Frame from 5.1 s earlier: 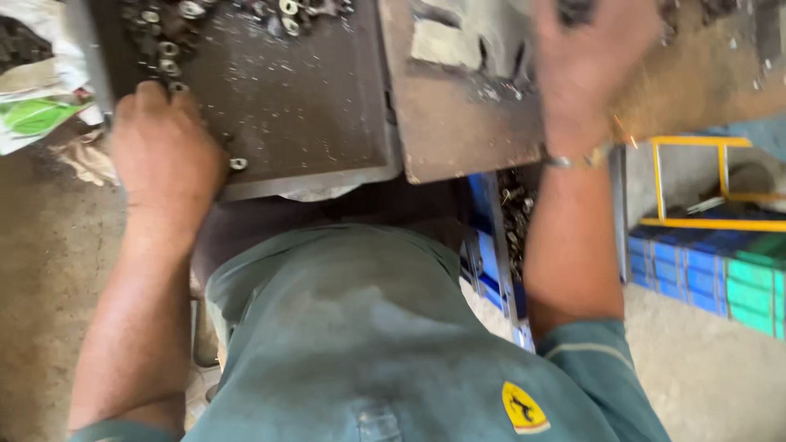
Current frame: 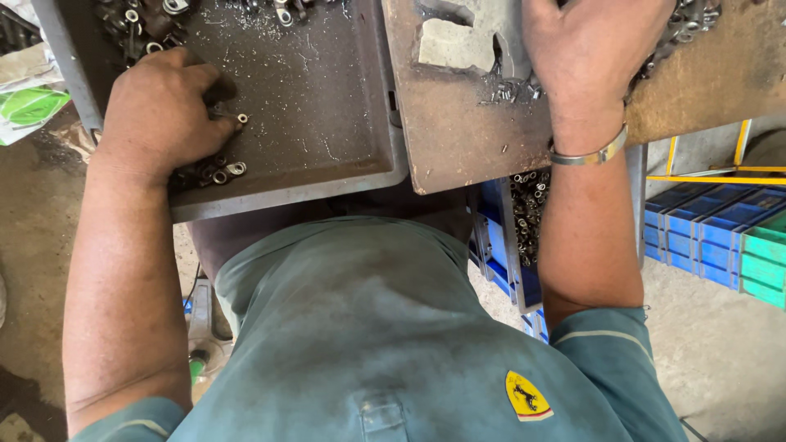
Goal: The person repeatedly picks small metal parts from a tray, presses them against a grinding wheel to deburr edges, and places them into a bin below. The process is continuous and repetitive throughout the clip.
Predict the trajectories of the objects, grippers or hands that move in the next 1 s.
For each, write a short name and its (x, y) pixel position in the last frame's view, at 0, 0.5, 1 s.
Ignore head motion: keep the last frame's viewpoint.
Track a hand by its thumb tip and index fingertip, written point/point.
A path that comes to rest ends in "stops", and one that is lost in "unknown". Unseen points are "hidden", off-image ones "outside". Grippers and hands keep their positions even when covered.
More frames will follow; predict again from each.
left hand: (227, 121)/(211, 84) (219, 124)/(212, 89) (211, 102)/(211, 90)

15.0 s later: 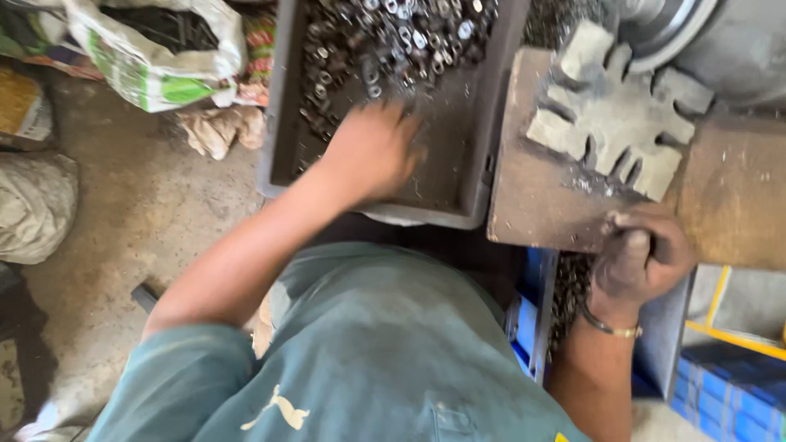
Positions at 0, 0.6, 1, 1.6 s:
grey plastic tray of metal parts: (391, 86) (376, 144) (372, 120) (388, 132)
left hand: (414, 148)/(404, 117) (424, 173)/(407, 153) (461, 66)/(471, 50) (442, 69)/(451, 52)
right hand: (632, 231)/(621, 221) (565, 218)/(585, 221) (581, 184)/(665, 158) (571, 184)/(682, 157)

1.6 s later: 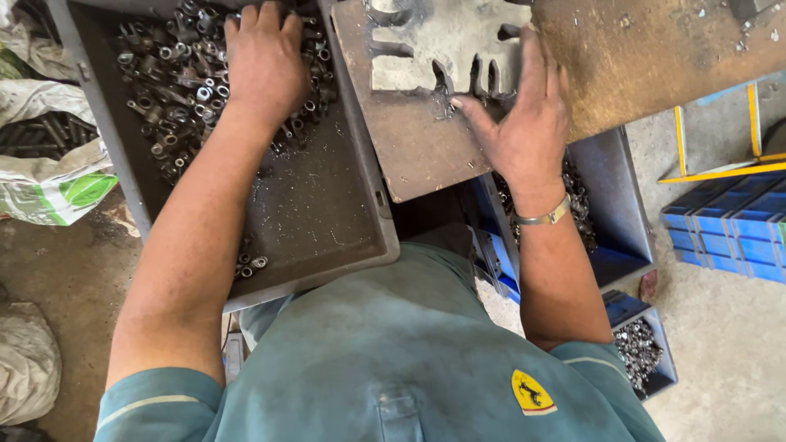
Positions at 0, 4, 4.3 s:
left hand: (292, 52)/(291, 31) (287, 63)/(274, 51) (288, 44)/(285, 60)
right hand: (455, 106)/(535, 31) (497, 23)/(533, 15) (424, 90)/(456, 54)

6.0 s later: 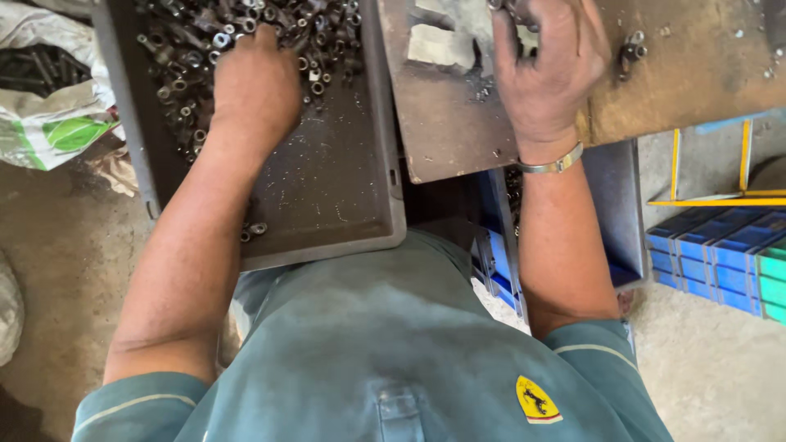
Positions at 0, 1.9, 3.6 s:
small metal eyelet part: (506, 10) (542, 12) (552, 9)
left hand: (282, 73)/(280, 70) (217, 32)/(206, 23) (269, 80)/(224, 53)
right hand: (510, 16)/outside (533, 10)/(564, 3) (537, 4)/outside

